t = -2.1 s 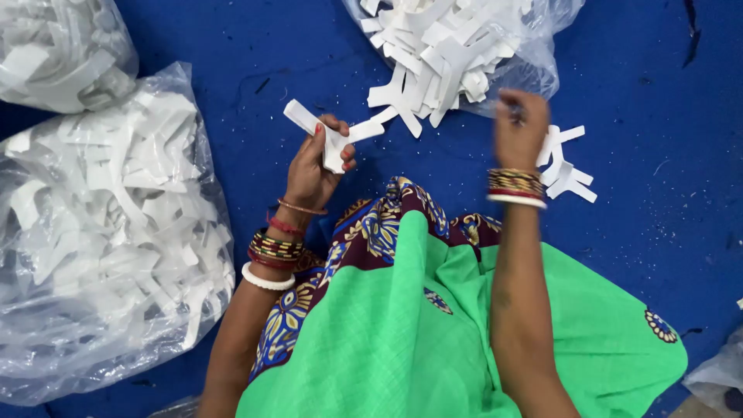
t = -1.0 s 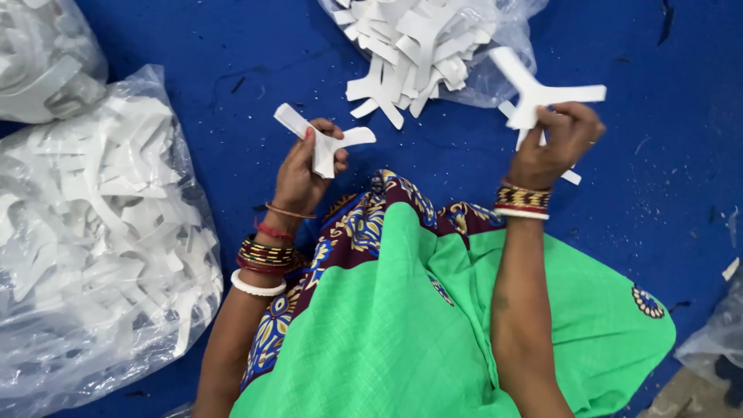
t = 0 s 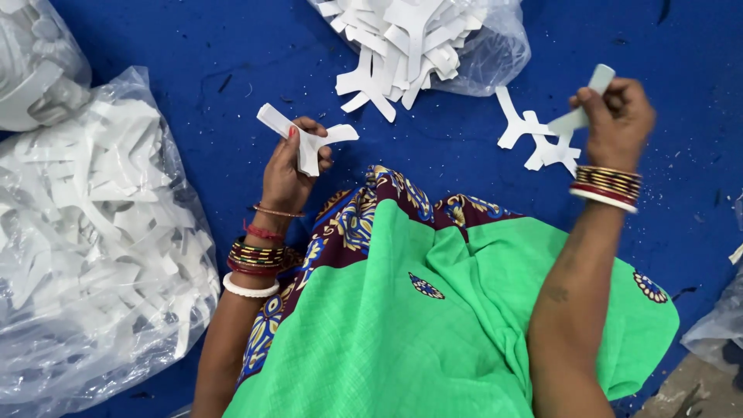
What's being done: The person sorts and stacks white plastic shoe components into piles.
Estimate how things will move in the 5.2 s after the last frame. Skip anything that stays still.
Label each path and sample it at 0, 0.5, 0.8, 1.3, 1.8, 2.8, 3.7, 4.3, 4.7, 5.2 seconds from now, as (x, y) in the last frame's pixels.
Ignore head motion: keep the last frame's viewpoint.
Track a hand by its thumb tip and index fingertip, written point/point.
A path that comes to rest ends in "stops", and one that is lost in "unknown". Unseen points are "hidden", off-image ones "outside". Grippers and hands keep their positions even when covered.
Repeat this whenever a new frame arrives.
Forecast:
stack of white Y-shaped pieces: (308, 140) (302, 141) (298, 139) (287, 142) (301, 143) (298, 147) (312, 152) (308, 152) (301, 150) (309, 148)
white Y-shaped plastic piece: (517, 125) (511, 126) (582, 137) (559, 149) (559, 149) (559, 149) (559, 149) (559, 149) (559, 149) hidden
white Y-shaped plastic piece: (413, 16) (413, 16) (413, 16) (407, 19) (406, 85) hidden hidden hidden hidden hidden
white Y-shaped plastic piece: hidden hidden hidden hidden (386, 100) (387, 95) (434, 119) (534, 158) (534, 158) hidden
white Y-shaped plastic piece: hidden hidden hidden hidden hidden hidden (398, 78) (398, 78) (398, 77) (529, 76)
left hand: (290, 127)/(313, 125) (284, 127)/(306, 124) (279, 124)/(302, 122) (268, 130)/(292, 127) (282, 128)/(307, 126) (295, 143)/(300, 136) (306, 141)/(320, 133) (295, 140)/(313, 135) (288, 138)/(307, 135) (295, 134)/(314, 132)
right hand: (583, 86)/(593, 87) (501, 118)/(516, 112) (570, 125)/(590, 115) (402, 45)/(431, 23) (421, 113)/(423, 94) (382, 104)/(402, 97) (442, 107)/(436, 93) (437, 96)/(444, 83) (386, 89)/(405, 71) (527, 92)/(539, 91)

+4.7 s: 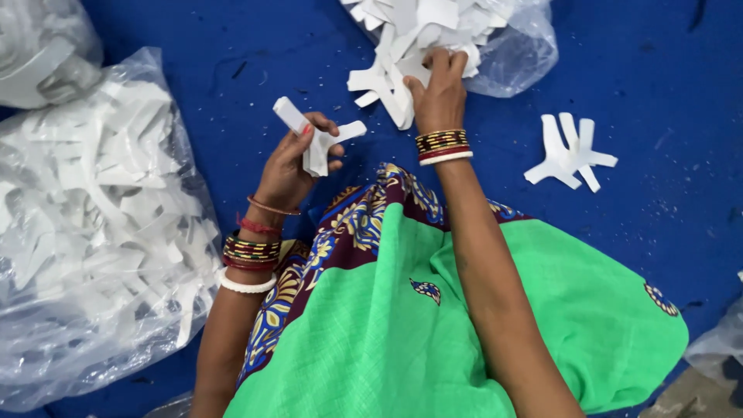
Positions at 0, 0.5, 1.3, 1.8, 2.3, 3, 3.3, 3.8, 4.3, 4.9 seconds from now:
stack of white Y-shaped pieces: (318, 139) (326, 137) (314, 136) (308, 135) (326, 135) (312, 139) (318, 137) (317, 134) (300, 137) (310, 134)
white Y-shaped plastic piece: (423, 70) (562, 79) (550, 160) (550, 160) (550, 160) (550, 160) hidden hidden hidden hidden
white Y-shaped plastic piece: hidden (410, 91) (410, 91) (408, 92) (335, 128) hidden hidden hidden hidden hidden
white Y-shaped plastic piece: hidden hidden hidden hidden hidden (397, 71) (581, 89) (575, 157) stops
white Y-shaped plastic piece: hidden hidden hidden hidden hidden hidden (399, 79) (399, 79) (399, 79) (450, 96)
left hand: (306, 125)/(325, 124) (313, 122)/(332, 121) (304, 122)/(322, 119) (297, 121)/(315, 119) (324, 136)/(333, 106) (295, 125)/(309, 123) (309, 127)/(317, 120) (302, 120)/(316, 118) (289, 122)/(300, 118) (299, 120)/(310, 113)
right hand: (408, 81)/(430, 64) (557, 96)/(571, 95) (441, 117)/(440, 109) (419, 90)/(422, 83) (340, 122)/(342, 114) (398, 78)/(403, 66) (580, 105)/(597, 93) (556, 164)/(563, 176) (395, 107)/(403, 89) (488, 76)/(507, 58)

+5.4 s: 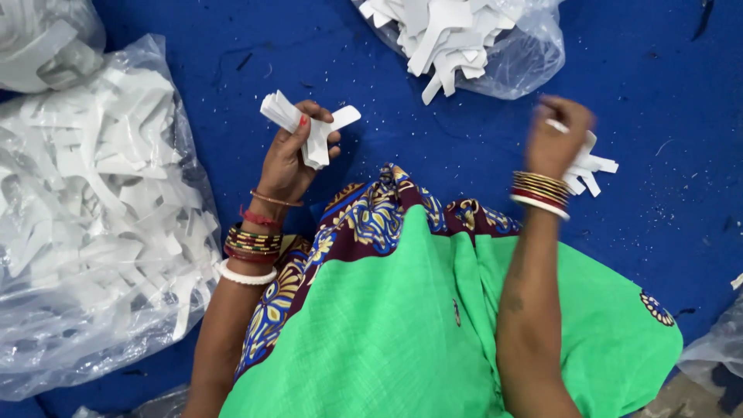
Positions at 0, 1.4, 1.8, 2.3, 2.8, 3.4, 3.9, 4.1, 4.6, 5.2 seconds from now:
stack of white Y-shaped pieces: (315, 131) (321, 129) (320, 128) (314, 134) (322, 133) (347, 133) (355, 137) (353, 132) (341, 139) (333, 132)
white Y-shaped plastic piece: hidden (503, 95) (577, 153) (575, 151) hidden hidden hidden hidden hidden hidden
white Y-shaped plastic piece: hidden hidden hidden (452, 48) (517, 88) (368, 115) (370, 122) (358, 125) hidden hidden
left hand: (303, 117)/(317, 110) (312, 112)/(325, 108) (311, 113)/(324, 108) (305, 117)/(320, 112) (317, 116)/(330, 112) (350, 117)/(369, 92) (340, 121)/(363, 101) (337, 119)/(362, 98) (319, 114)/(346, 124) (310, 108)/(339, 116)
right hand: (543, 109)/(549, 104) (507, 115)/(510, 106) (594, 160)/(617, 164) (444, 50)/(468, 48) (539, 74)/(532, 53) (384, 114)/(376, 95) (392, 118)/(385, 111) (376, 120)/(371, 112) (365, 133)/(376, 121) (430, 98)/(449, 79)

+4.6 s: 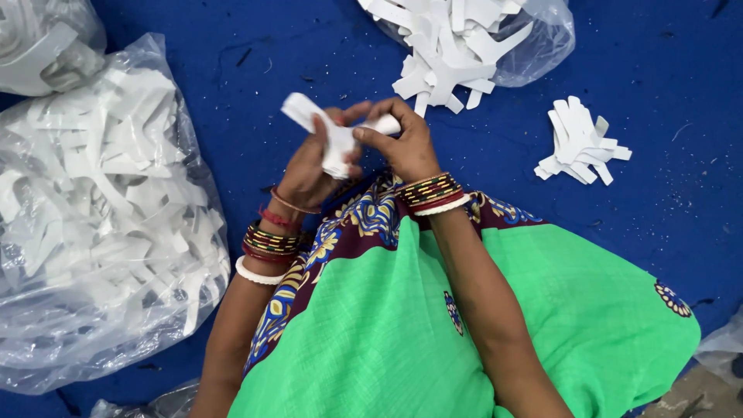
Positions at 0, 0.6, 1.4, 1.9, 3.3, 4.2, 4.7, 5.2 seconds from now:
stack of white Y-shaped pieces: (337, 139) (328, 133) (329, 131) (320, 128) (325, 130) (326, 139) (333, 138) (336, 138)
white Y-shaped plastic piece: (443, 73) (443, 81) (333, 118) hidden hidden hidden hidden hidden
white Y-shaped plastic piece: hidden hidden hidden hidden hidden (448, 62) (460, 70) (523, 62)
left hand: (312, 115)/(341, 124) (304, 109)/(333, 116) (302, 111)/(331, 94) (293, 107)/(317, 112) (302, 112)/(327, 112) (315, 126)/(329, 123) (322, 125)/(335, 123) (323, 123)/(337, 123)
right hand: (361, 132)/(373, 119) (429, 93)/(448, 72) (346, 120)/(353, 106) (438, 70)/(455, 54) (496, 65)/(503, 62) (432, 84)/(443, 71) (446, 76)/(455, 55) (536, 67)/(544, 53)

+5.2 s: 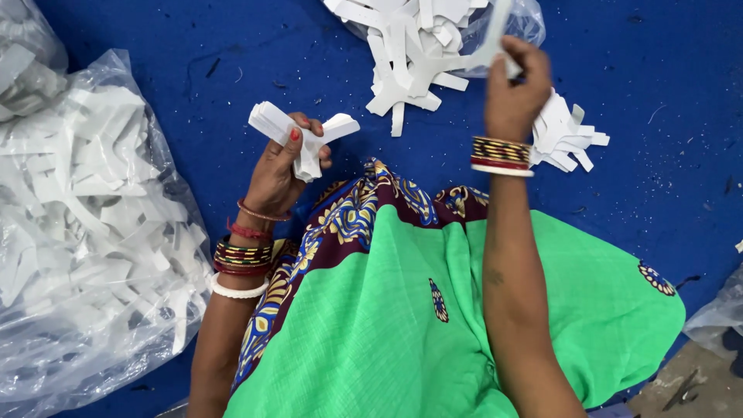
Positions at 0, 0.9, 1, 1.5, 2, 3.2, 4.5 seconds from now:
stack of white Y-shaped pieces: (308, 143) (302, 139) (303, 139) (309, 136) (300, 140) (297, 141) (288, 137)
white Y-shaped plastic piece: (488, 53) (549, 105) (549, 105) (549, 105) (549, 105) hidden hidden
white Y-shaped plastic piece: hidden (419, 62) (422, 67) (426, 71) (323, 118) hidden hidden
white Y-shaped plastic piece: hidden hidden hidden hidden (391, 79) (382, 96) hidden
left hand: (293, 129)/(308, 127) (286, 128)/(300, 125) (288, 127)/(302, 124) (296, 123)/(314, 114) (289, 125)/(307, 96) (283, 127)/(298, 123) (274, 125)/(285, 115)
right hand: (501, 57)/(508, 42) (407, 73)/(425, 50) (415, 74)/(429, 58) (450, 78)/(447, 63) (342, 119)/(341, 105) (377, 104)/(388, 87) (392, 91)/(407, 75)

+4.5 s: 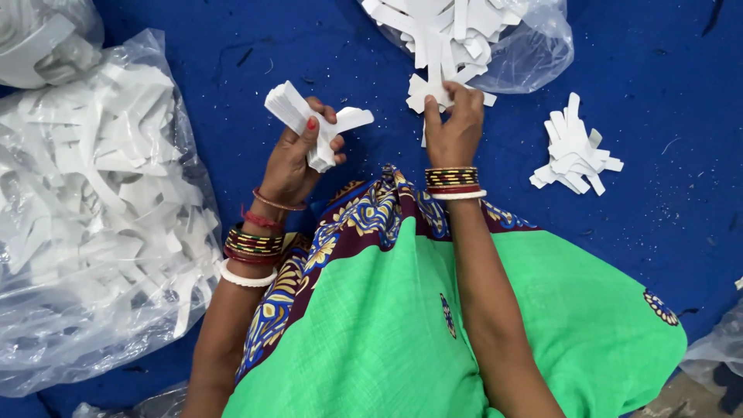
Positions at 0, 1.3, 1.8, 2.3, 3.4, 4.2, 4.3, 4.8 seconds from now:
white Y-shaped plastic piece: (437, 91) (434, 103) (345, 118) hidden hidden hidden hidden hidden
white Y-shaped plastic piece: hidden (455, 89) (455, 89) (455, 89) (455, 89) (429, 95) (396, 100) (332, 123)
left hand: (310, 119)/(322, 110) (316, 119)/(328, 109) (314, 116)/(326, 90) (306, 118)/(314, 100) (314, 117)/(323, 102) (325, 124)/(338, 107) (325, 124)/(341, 107) (301, 121)/(317, 105)
right hand: (426, 98)/(443, 84) (429, 112)/(438, 94) (375, 130)/(376, 117) (381, 130)/(367, 109) (592, 139)/(614, 122) (454, 80)/(463, 75) (425, 84)/(431, 79) (401, 49)/(411, 19)

